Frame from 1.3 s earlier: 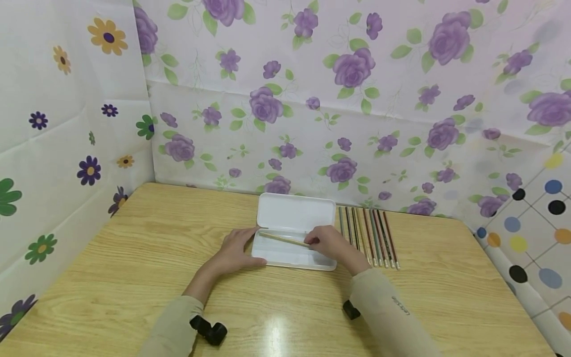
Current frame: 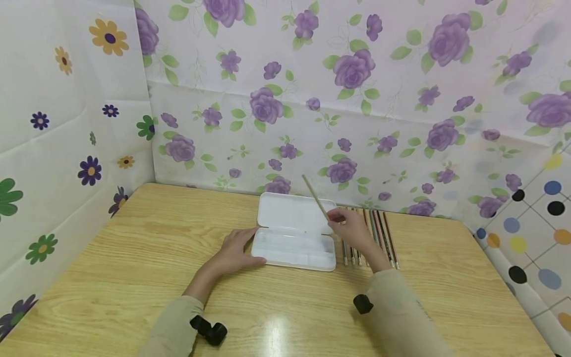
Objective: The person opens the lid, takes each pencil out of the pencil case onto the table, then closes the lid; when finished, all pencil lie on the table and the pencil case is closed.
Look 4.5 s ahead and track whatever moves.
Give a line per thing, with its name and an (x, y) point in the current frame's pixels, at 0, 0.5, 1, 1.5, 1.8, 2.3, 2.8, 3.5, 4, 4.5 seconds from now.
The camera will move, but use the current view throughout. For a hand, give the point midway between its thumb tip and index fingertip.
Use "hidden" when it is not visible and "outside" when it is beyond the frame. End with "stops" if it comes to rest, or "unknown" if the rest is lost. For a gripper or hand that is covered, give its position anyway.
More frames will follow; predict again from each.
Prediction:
tan wooden pencil: (319, 203) (356, 202) (390, 214) (398, 237) stops
right hand: (324, 219) (355, 213) (386, 225) (394, 241) (393, 243) (392, 242) (378, 222) (335, 199) (328, 200) (326, 203)

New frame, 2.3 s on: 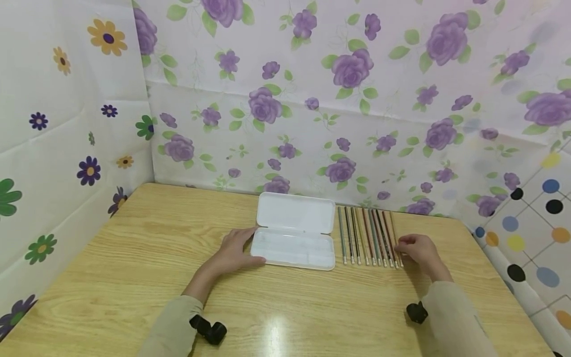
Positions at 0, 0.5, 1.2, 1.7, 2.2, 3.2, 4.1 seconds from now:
white pencil case lid: (296, 212) (296, 212) (296, 212) (296, 213) (297, 214) (287, 239) hidden
right hand: (391, 241) (377, 221) (334, 198) (327, 199) (325, 202) (304, 245) unknown

